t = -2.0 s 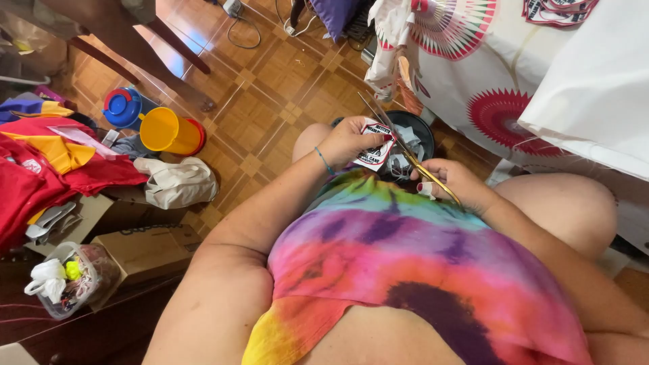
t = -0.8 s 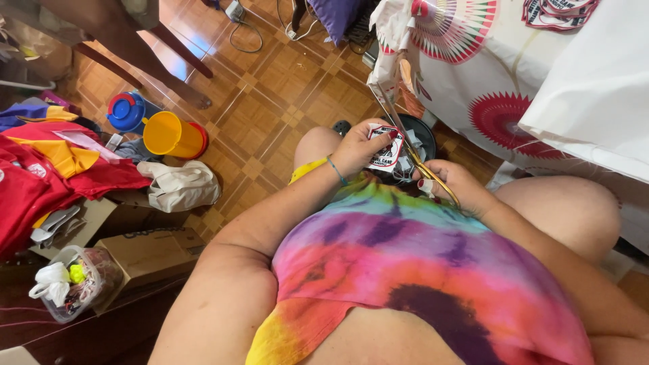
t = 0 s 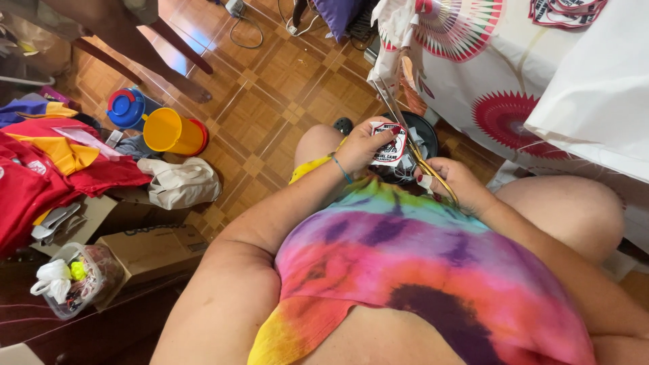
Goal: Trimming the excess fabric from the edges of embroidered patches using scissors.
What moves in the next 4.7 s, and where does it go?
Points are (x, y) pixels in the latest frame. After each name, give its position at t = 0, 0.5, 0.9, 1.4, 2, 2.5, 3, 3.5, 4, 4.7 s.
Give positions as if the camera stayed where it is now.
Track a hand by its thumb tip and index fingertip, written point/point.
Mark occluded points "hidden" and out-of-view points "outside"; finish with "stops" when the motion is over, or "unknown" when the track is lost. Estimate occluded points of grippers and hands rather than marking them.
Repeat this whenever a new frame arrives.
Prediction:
gold-handled scissors: (410, 143) (428, 148) (435, 142) (438, 131) (434, 134) (427, 139) (449, 127) (431, 141) (405, 145) (412, 151)
red-bordered white embroidered patch: (388, 144) (391, 153) (410, 181) (407, 174) (411, 179) (405, 176) (408, 159) (388, 146) (369, 125) (376, 128)
left hand: (399, 132)/(397, 127) (398, 154)/(398, 148) (414, 187)/(412, 177) (407, 177)/(408, 163) (403, 181)/(409, 167) (401, 171)/(407, 166) (403, 182)/(412, 169) (400, 157)/(401, 143) (388, 125)/(382, 121) (391, 126)/(387, 123)
right hand: (422, 178)/(417, 171) (426, 171)/(428, 171) (428, 176)/(428, 156) (430, 171)/(428, 154) (442, 173)/(425, 155) (433, 184)/(419, 166) (439, 169)/(433, 149) (426, 171)/(422, 156) (419, 189)/(413, 168) (421, 184)/(411, 170)

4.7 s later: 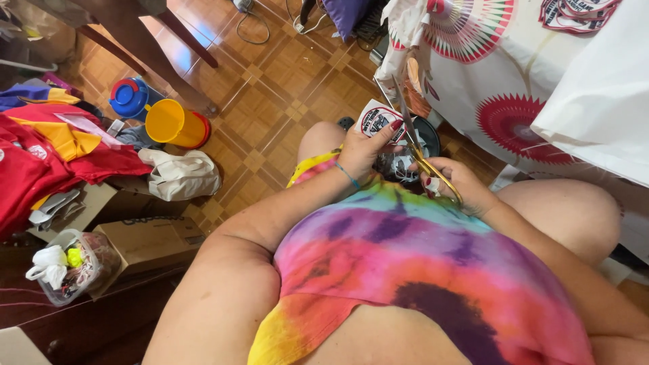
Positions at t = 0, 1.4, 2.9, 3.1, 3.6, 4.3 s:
red-bordered white embroidered patch: (382, 124) (381, 132) (385, 141) (385, 139) stops
left hand: (398, 122)/(393, 119) (383, 122)/(383, 114) (393, 132)/(392, 126) (395, 130)/(394, 125) (399, 129)/(397, 124) (399, 126)/(394, 121)

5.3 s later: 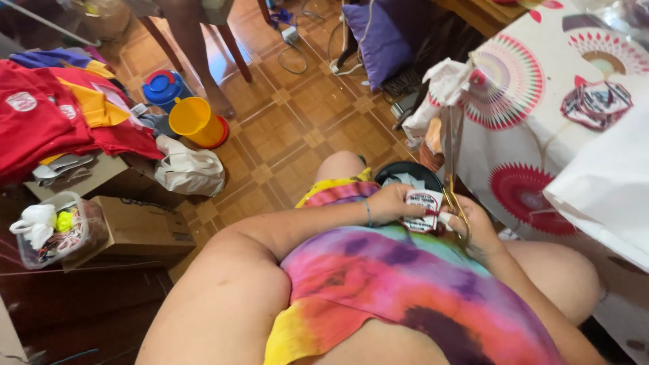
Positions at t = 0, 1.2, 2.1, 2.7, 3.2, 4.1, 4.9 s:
gold-handled scissors: (449, 189) (434, 193) (432, 192) (436, 193) (437, 191) (444, 197) (443, 193)
red-bordered white embroidered patch: (423, 210) (411, 158) (411, 157) (421, 163) (423, 171) (421, 178) (423, 170)
left hand: (426, 212)/(426, 205) (425, 154)/(422, 148) (425, 154)/(423, 150) (435, 160)/(434, 155) (437, 170)/(435, 167) (430, 179)/(426, 172) (433, 165)/(434, 161)
right hand: (436, 217)/(435, 199) (432, 224)/(430, 209) (433, 229)/(432, 212) (437, 229)/(435, 211) (435, 229)/(435, 210) (440, 230)/(439, 216) (443, 225)/(440, 212)

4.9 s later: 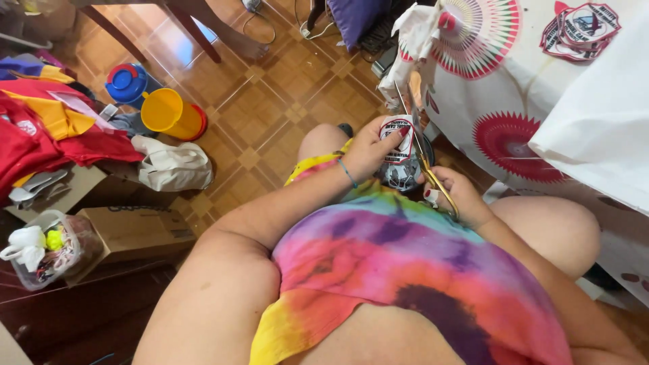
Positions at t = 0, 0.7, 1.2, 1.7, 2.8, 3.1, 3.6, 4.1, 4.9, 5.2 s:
gold-handled scissors: (422, 158) (423, 159) (421, 159) (422, 161) (418, 167) (418, 167) (417, 169) (415, 170) (421, 160) (424, 158)
red-bordered white embroidered patch: (396, 139) (396, 142) (392, 141) (391, 141) (383, 152) (386, 155) (385, 155) (380, 155) (389, 137) (398, 140)
left hand: (405, 132)/(407, 127) (405, 135)/(401, 138) (404, 137)/(399, 140) (399, 132)/(394, 135) (400, 146)/(397, 146) (404, 149)/(400, 149) (404, 152)/(401, 153) (395, 155)/(392, 155) (403, 135)/(397, 134) (415, 139)/(409, 137)
right hand: (424, 191)/(421, 178) (425, 192)/(421, 179) (423, 196)/(420, 182) (425, 199)/(423, 181) (423, 206)/(420, 185) (423, 207)/(420, 185) (422, 206)/(419, 186) (419, 209)/(418, 188) (424, 195)/(421, 179) (427, 192)/(423, 177)

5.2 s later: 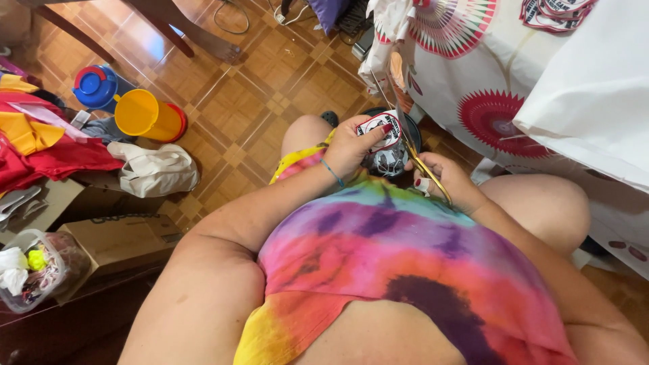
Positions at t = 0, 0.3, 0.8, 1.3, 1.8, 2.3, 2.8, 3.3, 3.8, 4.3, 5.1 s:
gold-handled scissors: (409, 145) (409, 144) (410, 148) (408, 149) (411, 152) (404, 155) (402, 158) (402, 155) (415, 143) (414, 144) (409, 150)
red-bordered white embroidered patch: (379, 131) (379, 130) (376, 131) (375, 134) (372, 135) (368, 141) (366, 142) (368, 142) (390, 128) (389, 128) (382, 134)
left hand: (397, 127)/(390, 127) (394, 129)/(388, 130) (396, 131)/(388, 132) (394, 134)/(387, 133) (383, 133)/(379, 130) (377, 138)/(375, 133) (377, 139)/(374, 134) (379, 136)/(376, 129) (402, 121)/(400, 118) (401, 123)/(401, 120) (396, 129)/(395, 127)

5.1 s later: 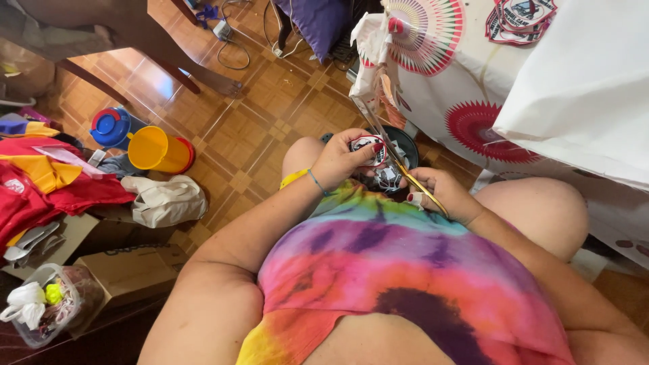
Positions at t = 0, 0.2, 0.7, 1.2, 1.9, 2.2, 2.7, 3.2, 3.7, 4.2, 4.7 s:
gold-handled scissors: (398, 164) (397, 165) (395, 166) (396, 166) (398, 168) (397, 167) (398, 165) (398, 147) (410, 160) (409, 149) (405, 137)
red-bordered white embroidered patch: (368, 151) (365, 150) (362, 150) (359, 149) (365, 152) (363, 152) (363, 143) (368, 126) (370, 127) (372, 141) (374, 161)
left hand: (381, 146)/(380, 144) (379, 147)/(378, 144) (373, 149)/(372, 145) (371, 146)/(371, 143) (376, 150)/(375, 145) (373, 154)/(372, 148) (374, 146)/(372, 140) (379, 129)/(379, 124) (372, 126)/(373, 123) (367, 145)/(365, 136) (373, 162)/(375, 165)
right hand: (408, 197)/(403, 183) (406, 197)/(401, 183) (406, 198)/(401, 183) (409, 201)/(404, 185) (407, 198)/(402, 185) (406, 201)/(402, 186) (405, 198)/(401, 179) (405, 172)/(404, 165) (414, 179)/(426, 174) (410, 174)/(408, 155) (395, 174)/(396, 146)

